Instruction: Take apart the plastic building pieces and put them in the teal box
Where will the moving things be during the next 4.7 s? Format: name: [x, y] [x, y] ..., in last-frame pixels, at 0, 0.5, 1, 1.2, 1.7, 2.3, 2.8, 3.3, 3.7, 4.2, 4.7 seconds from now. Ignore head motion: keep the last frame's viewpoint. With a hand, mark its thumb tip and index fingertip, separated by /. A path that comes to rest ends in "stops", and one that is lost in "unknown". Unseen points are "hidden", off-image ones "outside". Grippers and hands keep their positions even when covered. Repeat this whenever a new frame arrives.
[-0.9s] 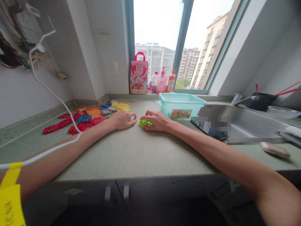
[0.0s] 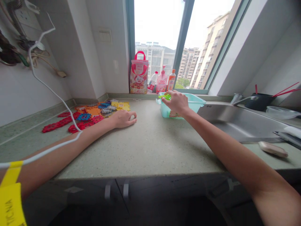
right hand: [162, 98]/[165, 96] [165, 94]/[168, 92] [166, 94]/[167, 95] [166, 96]/[165, 97] [147, 123]/[144, 124] [146, 124]/[143, 122] [145, 125]/[142, 122] [142, 128]/[138, 124] stops

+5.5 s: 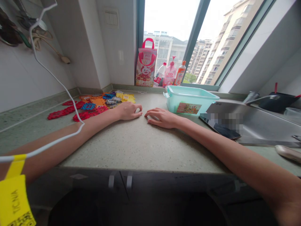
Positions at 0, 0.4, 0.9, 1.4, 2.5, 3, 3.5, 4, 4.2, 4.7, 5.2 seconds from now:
right hand: [148, 122]/[144, 118] [148, 122]/[144, 119] [148, 122]/[144, 119] [148, 122]/[144, 118] [148, 122]/[144, 119] [148, 122]/[144, 119] [149, 121]/[146, 121] [155, 113]/[154, 109] [155, 113]/[154, 112] stops

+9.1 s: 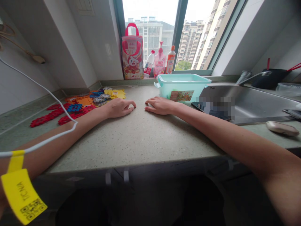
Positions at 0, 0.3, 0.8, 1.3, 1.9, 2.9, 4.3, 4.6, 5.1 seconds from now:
right hand: [144, 109]/[146, 107] [144, 109]/[146, 107] [144, 109]/[146, 107] [144, 109]/[146, 107] [145, 109]/[145, 107] [145, 109]/[139, 105] [145, 109]/[141, 109] stops

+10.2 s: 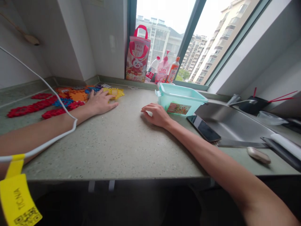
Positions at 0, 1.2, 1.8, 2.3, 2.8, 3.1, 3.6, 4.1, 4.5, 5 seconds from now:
yellow toothed square piece: hidden hidden hidden hidden [117, 91] [117, 91] [123, 100] [123, 101] [123, 101] hidden
yellow toothed square piece: hidden [124, 97] [124, 97] [124, 97] [124, 97] [124, 97] [124, 97] [124, 97] [124, 97] [133, 99]
left hand: [118, 103]/[115, 98] [127, 115]/[131, 112] [121, 105]/[117, 101] [124, 108]/[127, 103] [119, 102]/[115, 95] [119, 103]/[117, 99] [121, 99]/[124, 96] [121, 100]/[114, 93] [129, 93]/[126, 92] [137, 95]/[136, 97]
right hand: [144, 113]/[141, 114] [139, 115]/[137, 110] [141, 117]/[141, 111] [141, 117]/[141, 112] [142, 117]/[141, 110] [142, 117]/[141, 110] [141, 118]/[140, 111] [140, 118]/[140, 111] [138, 118]/[140, 112] [137, 118]/[138, 112]

